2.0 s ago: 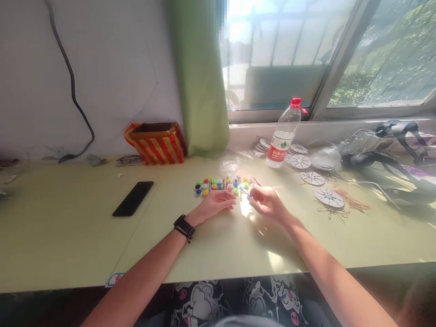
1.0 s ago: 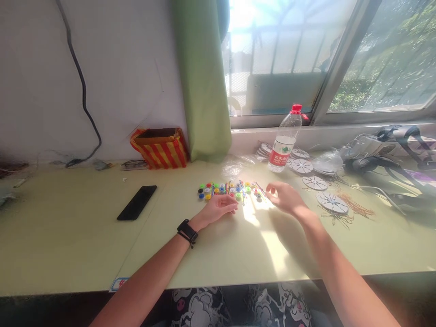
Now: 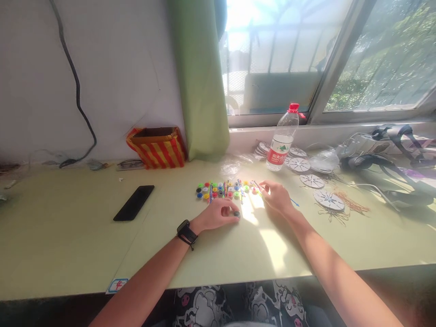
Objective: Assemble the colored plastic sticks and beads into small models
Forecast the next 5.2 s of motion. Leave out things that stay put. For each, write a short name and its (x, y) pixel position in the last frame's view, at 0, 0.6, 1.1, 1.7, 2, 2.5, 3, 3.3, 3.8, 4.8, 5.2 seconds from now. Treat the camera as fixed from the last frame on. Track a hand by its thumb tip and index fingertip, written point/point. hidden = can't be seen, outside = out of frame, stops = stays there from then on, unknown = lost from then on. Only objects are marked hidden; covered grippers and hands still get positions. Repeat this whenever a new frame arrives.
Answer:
black bead: (236, 213) (236, 210) (234, 206) (234, 205) (234, 205) (234, 204) (233, 204) (233, 207) (235, 204) stops
black plastic stick: (260, 187) (260, 187) (255, 181) (241, 201) (240, 202) (240, 204) (239, 206) (238, 207) (238, 206) (239, 200) (239, 205)
left hand: (240, 221)/(239, 215) (240, 217)/(238, 212) (238, 213)/(237, 207) (238, 211)/(238, 203) (238, 212)/(239, 203) (237, 209)/(238, 203) (237, 210)/(236, 205) (237, 211)/(235, 208) (237, 210)/(236, 208) (234, 202)/(234, 198) (236, 204)/(235, 200)
right hand: (262, 190)/(259, 188) (265, 192)/(262, 191) (257, 187)/(256, 184) (241, 203)/(237, 205) (241, 205)/(238, 202) (238, 206)/(242, 207) (240, 210)/(242, 212) (240, 209)/(241, 210) (240, 206)/(242, 208) (241, 197)/(248, 208) (239, 202)/(245, 209)

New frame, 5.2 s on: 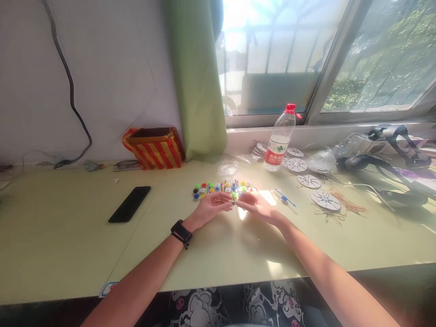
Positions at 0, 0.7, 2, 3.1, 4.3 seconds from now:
black plastic stick: (235, 206) (235, 210) (266, 186) (273, 192) (273, 192)
red bead: hidden hidden (252, 192) (248, 197) (236, 214)
left hand: (232, 205)/(232, 200) (233, 207)/(233, 202) (234, 205)/(233, 206) (234, 208)/(232, 207) (239, 218)/(238, 215)
right hand: (236, 203)/(242, 210) (236, 205)/(242, 211) (267, 191)/(271, 195) (249, 202)/(247, 201) (260, 191)/(258, 193)

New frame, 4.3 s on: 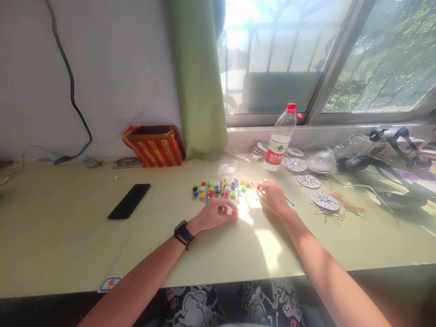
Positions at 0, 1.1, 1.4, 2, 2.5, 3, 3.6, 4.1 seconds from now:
red plastic stick: (258, 191) (247, 188) (233, 205) (234, 209) (235, 210) (235, 210) (231, 216) (233, 211)
left hand: (238, 217)/(237, 214) (236, 216)/(232, 214) (232, 205)/(229, 204) (234, 211)/(231, 212) (235, 211)/(231, 214) (237, 212)/(233, 207) (229, 196)/(225, 198) (223, 192)/(221, 193)
right hand: (260, 190)/(257, 192) (248, 193)/(248, 191) (236, 208)/(235, 209) (236, 210)/(236, 213) (236, 212)/(235, 210) (234, 213)/(234, 206) (245, 206)/(247, 219) (238, 211)/(232, 204)

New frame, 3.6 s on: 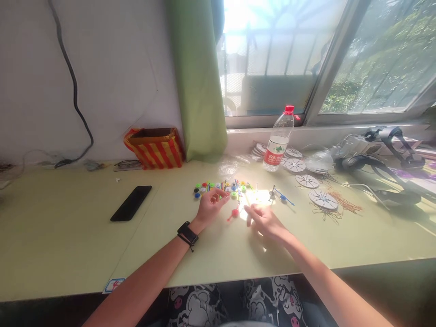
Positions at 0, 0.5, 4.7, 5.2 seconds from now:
right hand: (246, 206)/(249, 219) (240, 211)/(234, 204) (261, 192)/(259, 194) (260, 193)/(256, 194)

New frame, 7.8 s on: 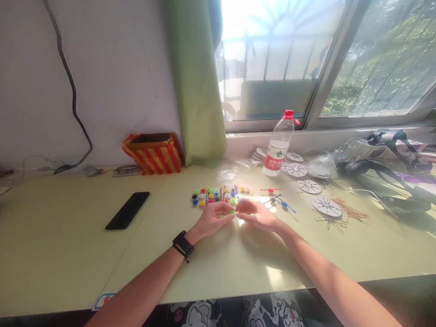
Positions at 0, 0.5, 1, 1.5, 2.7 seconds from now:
green plastic stick: (233, 213) (234, 214) (237, 208) (237, 206) (238, 205)
left hand: (237, 216)/(236, 213) (237, 218)/(234, 216) (235, 214)/(235, 210) (231, 207)/(233, 203) (233, 210)/(228, 208)
right hand: (236, 216)/(238, 215) (237, 213)/(240, 214) (240, 207)/(239, 208) (239, 203)/(241, 212) (241, 203)/(237, 190)

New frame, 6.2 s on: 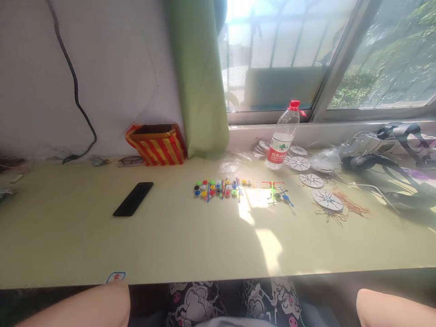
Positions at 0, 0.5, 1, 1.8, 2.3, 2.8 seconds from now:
yellow bead: (244, 183) (244, 183) (244, 183) (242, 184) (227, 200) (229, 203)
orange-yellow plastic stick: (250, 183) (250, 183) (250, 183) (254, 187) (253, 177) (236, 196)

